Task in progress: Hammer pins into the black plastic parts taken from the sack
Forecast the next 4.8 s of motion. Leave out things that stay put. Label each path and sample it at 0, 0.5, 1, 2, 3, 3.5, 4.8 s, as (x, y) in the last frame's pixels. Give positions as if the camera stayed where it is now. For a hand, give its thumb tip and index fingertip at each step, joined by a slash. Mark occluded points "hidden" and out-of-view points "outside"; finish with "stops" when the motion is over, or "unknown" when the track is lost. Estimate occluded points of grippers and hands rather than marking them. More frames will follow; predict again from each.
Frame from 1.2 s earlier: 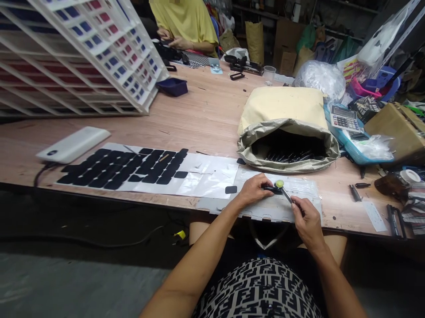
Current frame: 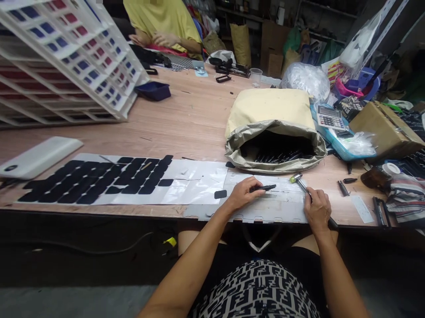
small hammer with yellow-green tip: (307, 192) (306, 192) (306, 193) (307, 191) (283, 198) (284, 198) (315, 193)
black plastic part: (265, 188) (268, 239) (273, 237) hidden hidden hidden hidden
left hand: (263, 192)/(262, 191) (265, 243)/(265, 241) (267, 238)/(266, 235) (251, 155)/(251, 152) (264, 190)/(267, 185) (264, 190)/(268, 185) (255, 234)/(254, 239)
right hand: (309, 195)/(307, 189) (308, 196)/(307, 189) (308, 196)/(307, 189) (309, 195)/(308, 189) (287, 202)/(281, 194) (288, 203)/(282, 195) (315, 196)/(315, 190)

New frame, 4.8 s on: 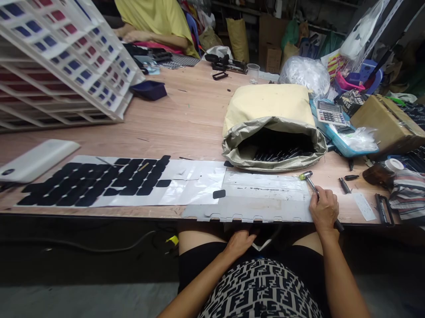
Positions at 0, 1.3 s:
left hand: (256, 233)/(255, 237) (263, 192)/(263, 188)

